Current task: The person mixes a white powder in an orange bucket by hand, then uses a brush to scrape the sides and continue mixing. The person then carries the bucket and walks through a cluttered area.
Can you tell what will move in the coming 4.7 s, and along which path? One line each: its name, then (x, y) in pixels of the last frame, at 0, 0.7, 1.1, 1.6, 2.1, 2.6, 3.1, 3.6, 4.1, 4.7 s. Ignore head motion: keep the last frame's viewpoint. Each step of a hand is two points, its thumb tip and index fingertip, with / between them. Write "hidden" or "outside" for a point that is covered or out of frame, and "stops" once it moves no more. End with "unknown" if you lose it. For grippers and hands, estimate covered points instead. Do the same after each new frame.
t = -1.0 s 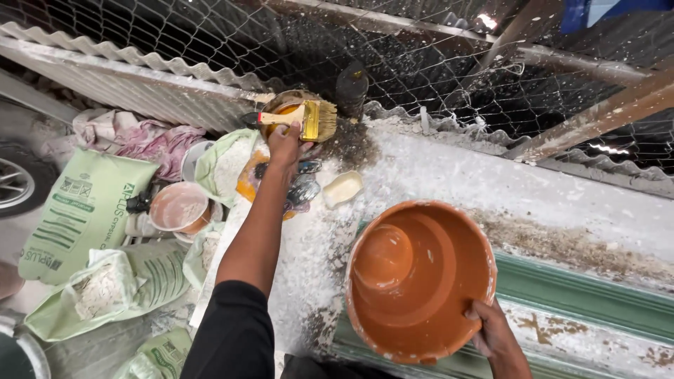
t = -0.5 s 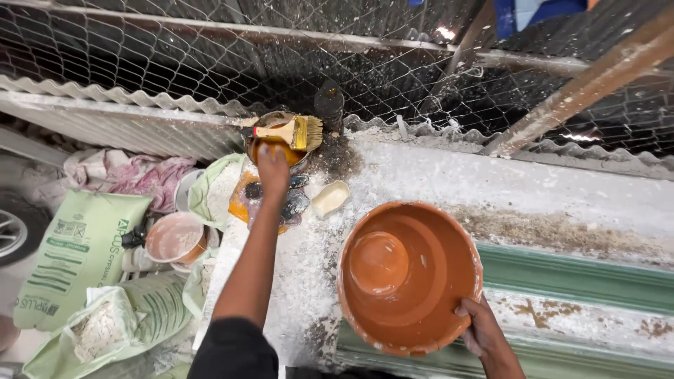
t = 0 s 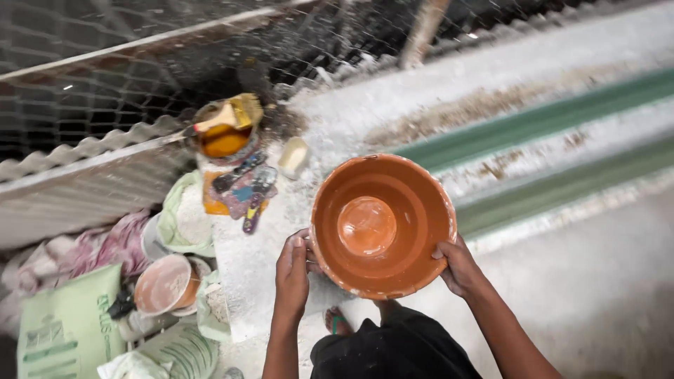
orange plastic bucket: (382, 226) (616, 97) (661, 81) (662, 28) outside outside outside outside outside outside
left hand: (297, 240)/(313, 231) (586, 62)/(567, 69) (646, 40)/(621, 45) outside outside outside outside outside outside outside
right hand: (437, 254)/(429, 224) (649, 128)/(630, 115) outside/(670, 111) (671, 79)/(662, 78) outside outside outside outside outside outside

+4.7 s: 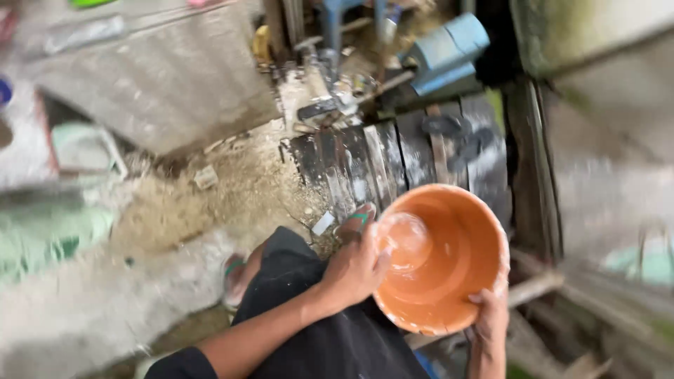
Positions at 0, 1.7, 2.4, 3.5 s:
orange plastic bucket: (439, 259) (427, 64) (351, 124) (291, 170)
left hand: (386, 252)/(373, 220) (417, 126)/(388, 147) (346, 167)/(336, 170) (314, 186)/(309, 192)
right hand: (474, 296)/(493, 249) (489, 16)/(445, 2) (364, 86)/(349, 82) (320, 125)/(311, 122)

